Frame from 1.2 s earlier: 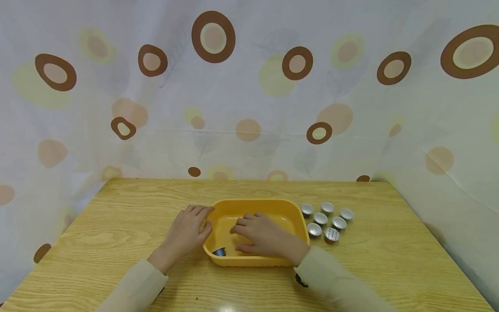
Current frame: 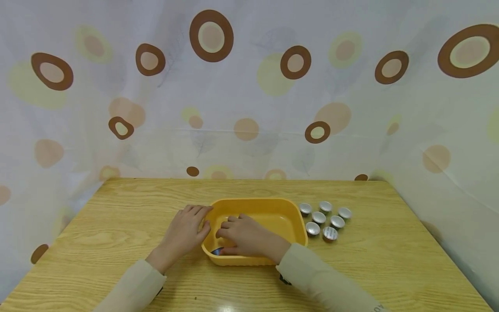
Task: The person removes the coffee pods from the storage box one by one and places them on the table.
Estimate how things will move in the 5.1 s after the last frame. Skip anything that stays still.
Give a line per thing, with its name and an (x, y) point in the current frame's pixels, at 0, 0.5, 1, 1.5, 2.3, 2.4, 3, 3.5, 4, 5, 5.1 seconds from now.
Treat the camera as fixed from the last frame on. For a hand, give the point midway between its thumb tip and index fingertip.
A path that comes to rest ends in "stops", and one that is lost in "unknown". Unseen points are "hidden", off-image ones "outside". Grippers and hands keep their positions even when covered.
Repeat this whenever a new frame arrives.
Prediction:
blue coffee pod with silver lid: (218, 252) (217, 251) (217, 248) (216, 248) (218, 247) (219, 247) (223, 247) (225, 243) (231, 240) (250, 229) (253, 227)
right hand: (225, 243) (224, 244) (223, 245) (223, 246) (223, 247) (224, 247) (226, 245) (229, 241) (236, 237) (253, 225) (255, 224)

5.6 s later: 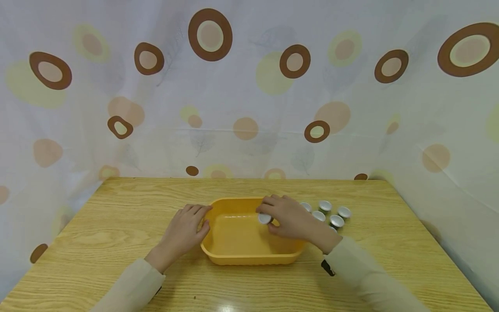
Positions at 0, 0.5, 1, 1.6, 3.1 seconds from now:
blue coffee pod with silver lid: (266, 219) (284, 211) (306, 209) (326, 216) (354, 228)
right hand: (267, 217) (285, 209) (305, 208) (324, 214) (352, 228)

